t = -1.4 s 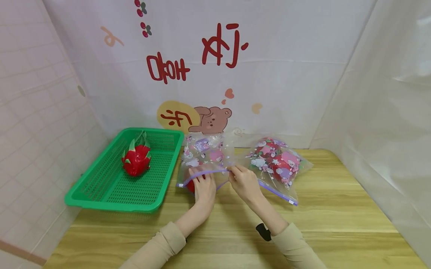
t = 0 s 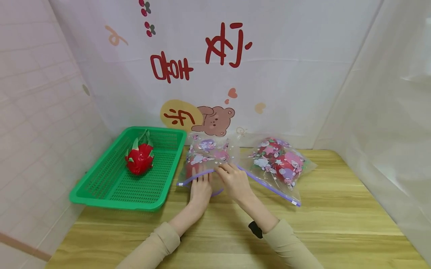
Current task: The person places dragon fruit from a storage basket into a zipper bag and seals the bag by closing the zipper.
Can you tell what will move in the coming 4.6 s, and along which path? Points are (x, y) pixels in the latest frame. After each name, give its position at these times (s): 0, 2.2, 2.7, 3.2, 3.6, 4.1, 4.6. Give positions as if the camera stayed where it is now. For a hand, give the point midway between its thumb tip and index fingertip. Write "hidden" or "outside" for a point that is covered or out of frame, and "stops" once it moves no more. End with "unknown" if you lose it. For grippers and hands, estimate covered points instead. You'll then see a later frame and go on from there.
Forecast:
red dragon fruit: (199, 164) hidden (200, 153) stops
right hand: (216, 173) (212, 168) (216, 168) (217, 165) (212, 153) (214, 154) (231, 161)

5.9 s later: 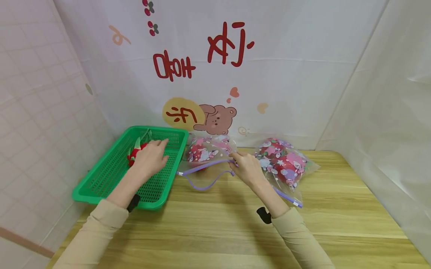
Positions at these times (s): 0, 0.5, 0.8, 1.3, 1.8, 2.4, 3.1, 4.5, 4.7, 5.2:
red dragon fruit: (140, 156) (143, 157) (141, 155) (140, 154) (143, 147) (159, 150) (180, 170) (194, 185) (195, 184) (204, 181)
left hand: (168, 150) (151, 151) (146, 151) (144, 152) (147, 146) (161, 150) (182, 176) (197, 190) (199, 187) (211, 186)
right hand: (230, 160) (231, 160) (231, 160) (230, 161) (233, 169) (234, 165) stops

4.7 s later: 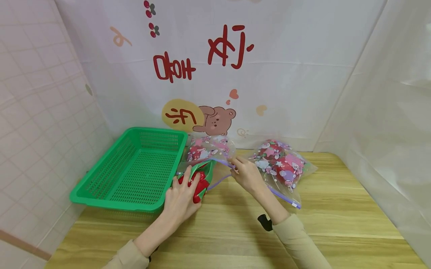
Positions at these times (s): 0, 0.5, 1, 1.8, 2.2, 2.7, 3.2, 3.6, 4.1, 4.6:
red dragon fruit: (195, 185) (204, 182) (208, 183) (208, 174) (207, 178) (210, 178) (214, 179) (217, 175) (218, 169) (220, 166)
left hand: (199, 188) (211, 187) (215, 189) (215, 179) (219, 181) (216, 188) (221, 186) (221, 179) (223, 177) (224, 175)

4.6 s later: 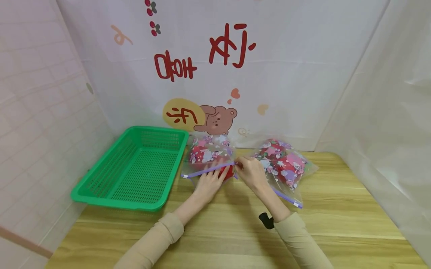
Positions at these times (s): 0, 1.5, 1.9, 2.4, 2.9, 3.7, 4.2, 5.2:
clear patterned zipper bag: (211, 157) (212, 158) (213, 160) (213, 161) (216, 163) stops
left hand: (224, 175) (225, 178) (202, 178) (188, 182) (190, 190) (189, 193) (190, 192) (186, 193)
right hand: (236, 165) (238, 167) (236, 176) (239, 178) (254, 179) (202, 191) (195, 192) (237, 182)

